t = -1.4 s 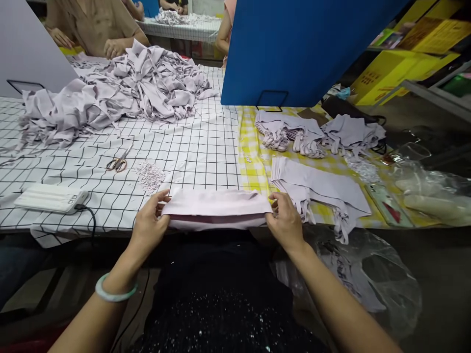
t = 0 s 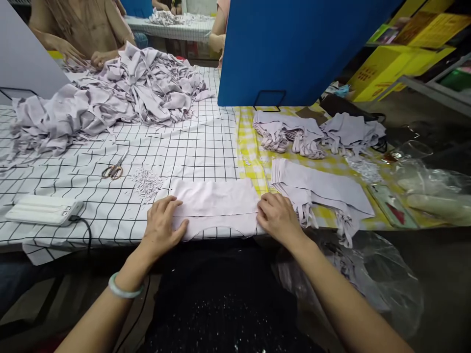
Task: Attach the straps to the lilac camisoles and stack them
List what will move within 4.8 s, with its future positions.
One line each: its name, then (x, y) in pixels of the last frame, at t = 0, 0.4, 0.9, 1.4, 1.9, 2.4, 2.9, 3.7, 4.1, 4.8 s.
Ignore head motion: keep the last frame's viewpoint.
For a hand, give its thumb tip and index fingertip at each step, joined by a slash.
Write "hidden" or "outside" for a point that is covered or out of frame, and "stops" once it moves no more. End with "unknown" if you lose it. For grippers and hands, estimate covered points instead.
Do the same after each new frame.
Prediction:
lilac camisole: (216, 206) (214, 206) (218, 199) (215, 199) (217, 200) (215, 199) (216, 197) (217, 201) (217, 200) (214, 194)
left hand: (184, 221)/(182, 207) (182, 186)/(177, 184) (181, 181)/(179, 175) (237, 219)/(252, 219) (253, 236)/(261, 233) (266, 235)/(264, 237) (265, 238)/(267, 240) (266, 230)/(263, 231) (262, 237)/(256, 232) (232, 202)/(236, 206)
right hand: (264, 212)/(260, 214) (250, 184)/(255, 186) (255, 177)/(261, 171) (249, 242)/(244, 239) (288, 265)/(280, 258) (301, 215)/(298, 213) (291, 206)/(287, 213) (262, 233)/(264, 250) (260, 238)/(255, 248) (241, 208)/(239, 212)

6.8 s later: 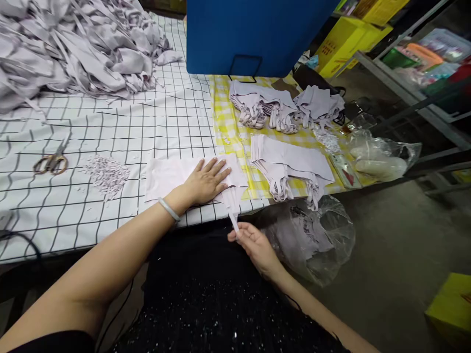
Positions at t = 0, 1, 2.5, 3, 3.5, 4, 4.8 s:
lilac camisole: (190, 180) (191, 191) (193, 189) (195, 182) (194, 179) (194, 179) (193, 184)
left hand: (227, 185)/(232, 171) (175, 233)/(177, 236) (186, 223)/(187, 230) (175, 191)/(180, 193) (177, 190)/(180, 195) (178, 190)/(180, 196) (176, 210)/(183, 191)
right hand: (239, 231)/(236, 228) (219, 230)/(220, 234) (187, 230)/(196, 243) (184, 195)/(180, 201) (185, 192)/(181, 195) (184, 190)/(181, 195) (178, 237)/(174, 251)

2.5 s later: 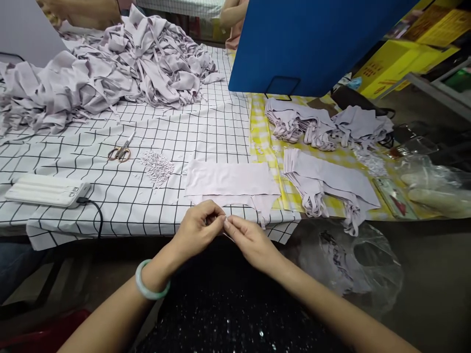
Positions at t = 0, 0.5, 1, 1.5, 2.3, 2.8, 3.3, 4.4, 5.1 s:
lilac camisole: (232, 185) (231, 182) (230, 181) (231, 180) (230, 184) (229, 187) (229, 181) (320, 176) (315, 177)
left hand: (223, 215)/(223, 221) (211, 187)/(215, 190) (212, 186)/(214, 191) (213, 186)/(215, 191) (209, 204)/(217, 188) (194, 166)/(191, 157) (190, 164)/(185, 160) (309, 152)/(300, 148) (313, 164)/(311, 150)
right hand: (224, 220)/(229, 235) (220, 191)/(216, 196) (220, 189)/(216, 191) (220, 187)/(217, 191) (216, 225)/(210, 238) (270, 170)/(269, 170) (277, 163)/(279, 161) (380, 163)/(372, 170) (346, 170)/(347, 162)

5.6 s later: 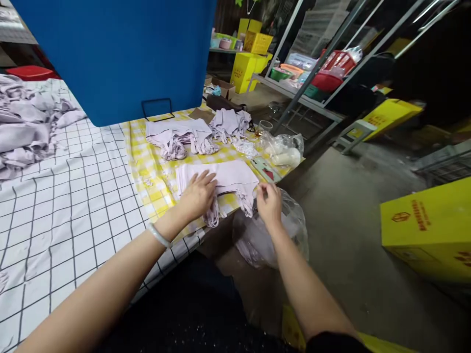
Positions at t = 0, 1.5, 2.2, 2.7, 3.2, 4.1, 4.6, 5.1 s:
left hand: (212, 192)/(217, 185) (245, 183)/(242, 174) (245, 183)/(243, 174) (211, 166)/(213, 164) (218, 183)/(215, 171) (218, 184)/(216, 172) (99, 209)/(107, 193) (26, 231)/(60, 221)
right hand: (257, 187)/(254, 187) (263, 203)/(263, 203) (256, 218)/(256, 221) (236, 219)/(235, 220) (220, 201)/(223, 205) (220, 223)/(218, 225) (110, 244)/(103, 238) outside

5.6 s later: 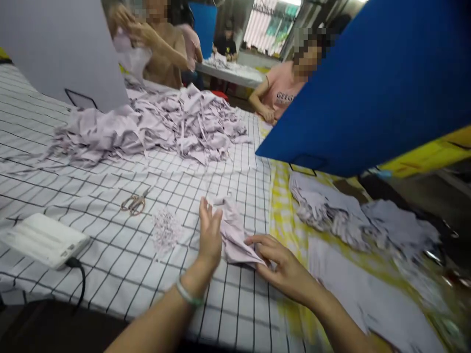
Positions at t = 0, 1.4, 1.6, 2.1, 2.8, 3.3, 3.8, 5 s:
lilac camisole: (233, 233) (269, 333) outside outside (260, 260) (296, 277) outside (245, 296)
left hand: (218, 209)/(206, 197) (267, 317)/(270, 331) outside (239, 333)/(242, 307) (240, 272)/(242, 278) (299, 280)/(291, 274) (209, 323)/(228, 283) (204, 249)/(203, 246)
right hand: (258, 260)/(267, 270) (281, 305)/(282, 299) (323, 338)/(317, 341) outside (294, 290)/(292, 279) (334, 295)/(340, 309) outside (298, 278)/(300, 281)

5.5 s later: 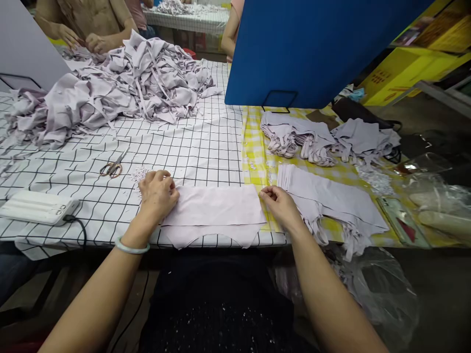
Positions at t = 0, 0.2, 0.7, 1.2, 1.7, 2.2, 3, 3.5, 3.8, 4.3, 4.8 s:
lilac camisole: (215, 212) (214, 212) (211, 213) (211, 212) (222, 200) (220, 201) (219, 201) (217, 201) (218, 201) (216, 196) (214, 195)
left hand: (175, 190)/(177, 192) (169, 190)/(172, 192) (173, 192)/(176, 194) (171, 194)/(168, 192) (188, 183)/(194, 172) (251, 234)/(264, 233) (259, 241)/(268, 244) (254, 226)/(253, 223) (247, 238)/(247, 240) (238, 213)/(245, 209) (237, 203)/(239, 206)
right hand: (261, 192)/(262, 195) (257, 190)/(258, 194) (251, 193)/(254, 198) (247, 193)/(254, 197) (270, 206)/(272, 205) (261, 266)/(254, 264) (289, 202)/(277, 202) (254, 229)/(245, 227) (252, 238)/(244, 240) (251, 217)/(250, 226) (245, 206)/(243, 210)

